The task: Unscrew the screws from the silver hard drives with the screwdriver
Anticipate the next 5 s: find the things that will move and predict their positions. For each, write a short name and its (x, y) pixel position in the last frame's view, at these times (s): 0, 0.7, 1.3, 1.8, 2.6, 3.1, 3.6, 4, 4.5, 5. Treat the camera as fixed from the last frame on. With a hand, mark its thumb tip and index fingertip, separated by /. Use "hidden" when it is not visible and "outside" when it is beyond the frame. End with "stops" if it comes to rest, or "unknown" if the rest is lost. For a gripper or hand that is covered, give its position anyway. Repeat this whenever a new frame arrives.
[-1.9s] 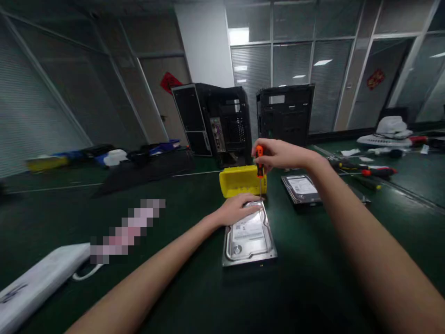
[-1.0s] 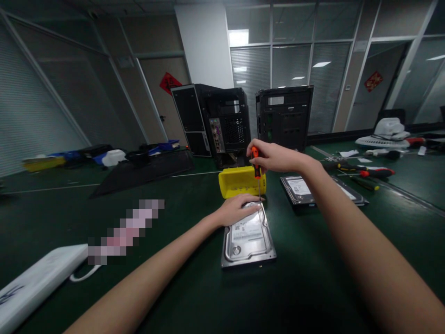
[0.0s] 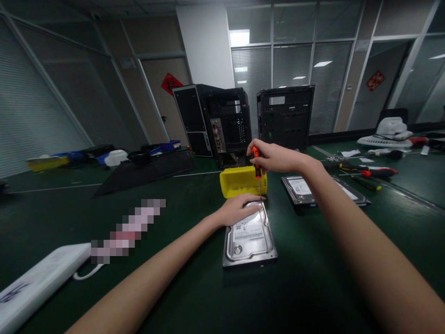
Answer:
right hand: (254, 162)/(249, 157) (254, 162)/(249, 157) (252, 164)/(251, 157) (250, 164)/(252, 157) (252, 154)/(251, 156) (246, 160)/(247, 158) (247, 155)/(246, 158) (240, 160)/(248, 161) (242, 156)/(245, 159) (248, 152)/(254, 160)

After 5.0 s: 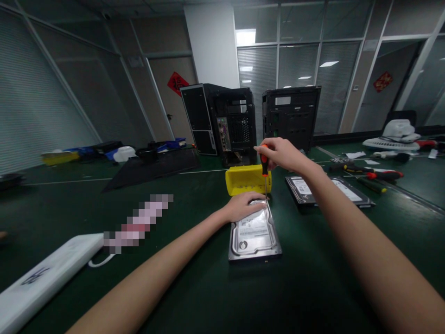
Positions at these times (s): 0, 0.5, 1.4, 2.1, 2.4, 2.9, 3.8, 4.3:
right hand: (255, 150)/(260, 158) (255, 150)/(264, 160) (256, 154)/(255, 155) (250, 154)/(258, 159) (253, 156)/(254, 155) (256, 151)/(256, 156) (257, 149)/(254, 156) (250, 154)/(251, 157)

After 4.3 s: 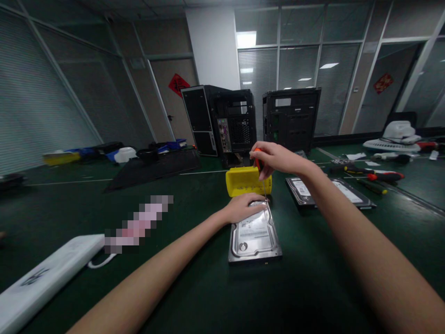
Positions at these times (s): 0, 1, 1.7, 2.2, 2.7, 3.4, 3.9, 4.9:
right hand: (251, 156)/(252, 159) (255, 159)/(266, 154) (257, 153)/(264, 158) (260, 151)/(264, 158) (256, 154)/(263, 161) (264, 148)/(268, 157) (255, 151)/(263, 161) (260, 149)/(263, 158)

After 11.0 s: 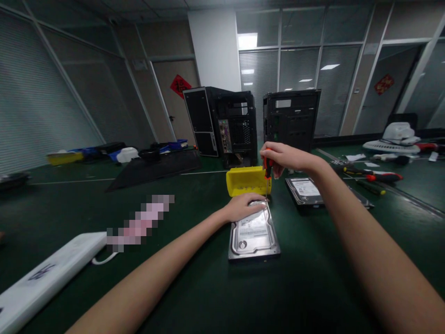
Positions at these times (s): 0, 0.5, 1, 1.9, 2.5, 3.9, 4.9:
left hand: (267, 206)/(269, 201) (267, 205)/(269, 201) (267, 205)/(269, 200) (266, 202)/(260, 185) (257, 195)/(249, 177) (236, 200)/(239, 194) (232, 198)/(233, 192)

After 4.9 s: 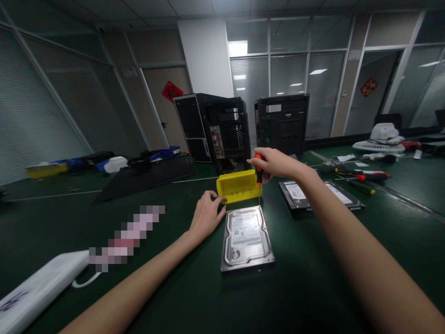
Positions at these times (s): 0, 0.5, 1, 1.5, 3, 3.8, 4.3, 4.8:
yellow plastic bin: (239, 186) (239, 185) (240, 190) (246, 193) (248, 192) hidden hidden (248, 192)
left hand: (226, 207)/(226, 200) (229, 207)/(230, 194) (231, 207)/(230, 203) (231, 208)/(234, 204) (230, 206)/(232, 197) unknown

